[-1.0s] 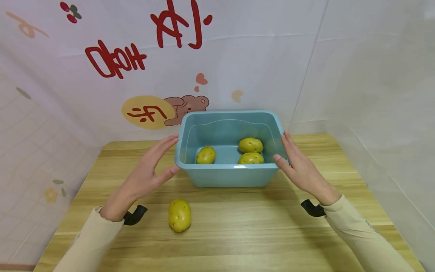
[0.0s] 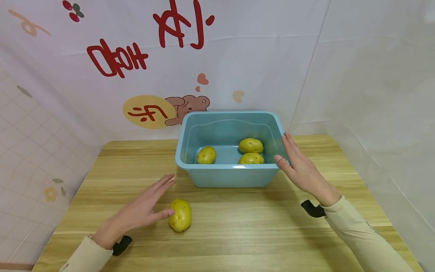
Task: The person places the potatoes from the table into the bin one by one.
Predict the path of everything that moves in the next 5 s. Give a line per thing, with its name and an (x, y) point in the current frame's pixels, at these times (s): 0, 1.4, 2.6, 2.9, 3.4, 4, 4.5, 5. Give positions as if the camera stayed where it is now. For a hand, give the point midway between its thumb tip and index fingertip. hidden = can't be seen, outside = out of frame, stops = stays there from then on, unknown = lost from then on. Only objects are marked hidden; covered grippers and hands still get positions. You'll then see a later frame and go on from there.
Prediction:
yellow potato: (180, 215) (181, 216) (189, 200) (195, 192) (205, 172) (220, 142) (233, 127) (234, 118)
left hand: (175, 196) (186, 218) (195, 203) (199, 196) (210, 175) (223, 145) (237, 129) (238, 117)

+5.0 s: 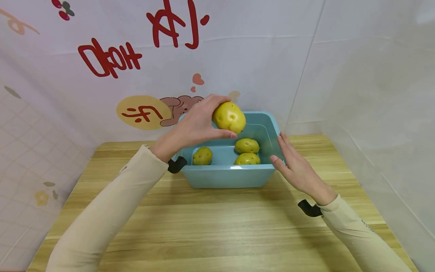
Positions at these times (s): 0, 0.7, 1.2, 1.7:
yellow potato: (230, 119) (228, 127) (224, 132) (224, 136)
left hand: (234, 118) (231, 127) (227, 133) (227, 136)

